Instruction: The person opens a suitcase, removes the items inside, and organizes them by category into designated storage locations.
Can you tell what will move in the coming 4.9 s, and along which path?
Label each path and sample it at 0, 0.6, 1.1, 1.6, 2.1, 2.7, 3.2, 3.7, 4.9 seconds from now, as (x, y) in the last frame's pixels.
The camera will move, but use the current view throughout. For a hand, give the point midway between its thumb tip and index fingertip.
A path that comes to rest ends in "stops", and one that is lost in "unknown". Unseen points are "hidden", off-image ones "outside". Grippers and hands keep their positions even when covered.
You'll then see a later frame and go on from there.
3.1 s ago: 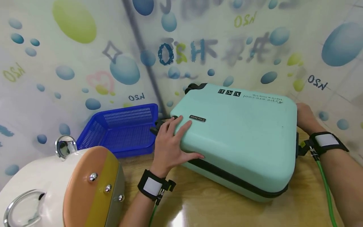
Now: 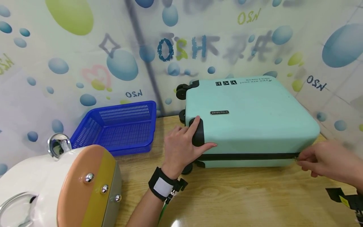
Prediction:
mint green suitcase: (249, 122) (250, 123) (251, 124) (251, 125) (251, 125) (251, 126) (248, 126) (228, 129) (224, 132)
left hand: (212, 132) (218, 138) (217, 140) (215, 141) (191, 133) (212, 136) (202, 129) (205, 142) (222, 178)
right hand: (301, 166) (243, 171) (223, 178) (214, 181) (215, 180) (222, 182) (228, 184) (256, 184) (271, 178)

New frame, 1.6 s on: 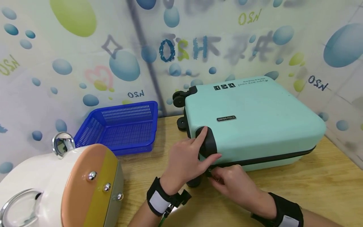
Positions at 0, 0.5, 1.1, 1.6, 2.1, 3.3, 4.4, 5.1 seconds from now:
mint green suitcase: (252, 124) (252, 125) (252, 126) (249, 126) (229, 128) (225, 132) stops
left hand: (216, 140) (192, 132) (212, 135) (203, 128) (206, 141) (222, 177) (255, 194) (256, 198)
right hand: (215, 180) (215, 179) (222, 181) (229, 184) (257, 184) (272, 178) (282, 94) (271, 92)

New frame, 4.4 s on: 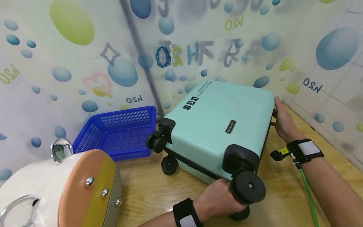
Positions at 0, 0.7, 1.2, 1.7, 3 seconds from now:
left hand: (251, 195) (251, 199) (241, 194) (231, 196) (167, 155)
right hand: (275, 96) (265, 95) (267, 93) stops

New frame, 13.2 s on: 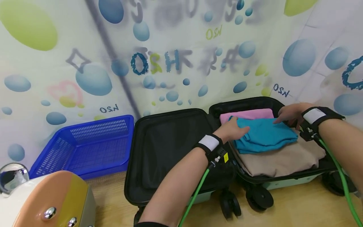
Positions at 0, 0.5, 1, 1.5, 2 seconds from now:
folded teal garment: (264, 135) (261, 133) (261, 133) (261, 127) (218, 106)
left hand: (250, 127) (248, 132) (249, 128) (238, 121) (195, 105)

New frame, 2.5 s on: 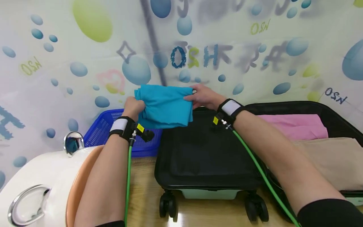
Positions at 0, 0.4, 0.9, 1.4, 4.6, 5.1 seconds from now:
folded teal garment: (164, 107) (144, 116) (140, 129) (143, 137) (138, 139) (138, 139)
folded beige garment: (326, 163) (326, 163) (326, 163) (326, 163) (307, 146) (265, 121)
left hand: (145, 105) (128, 110) (121, 117) (135, 122) (274, 126) (233, 101)
right hand: (188, 96) (165, 110) (156, 122) (155, 134) (328, 146) (293, 115)

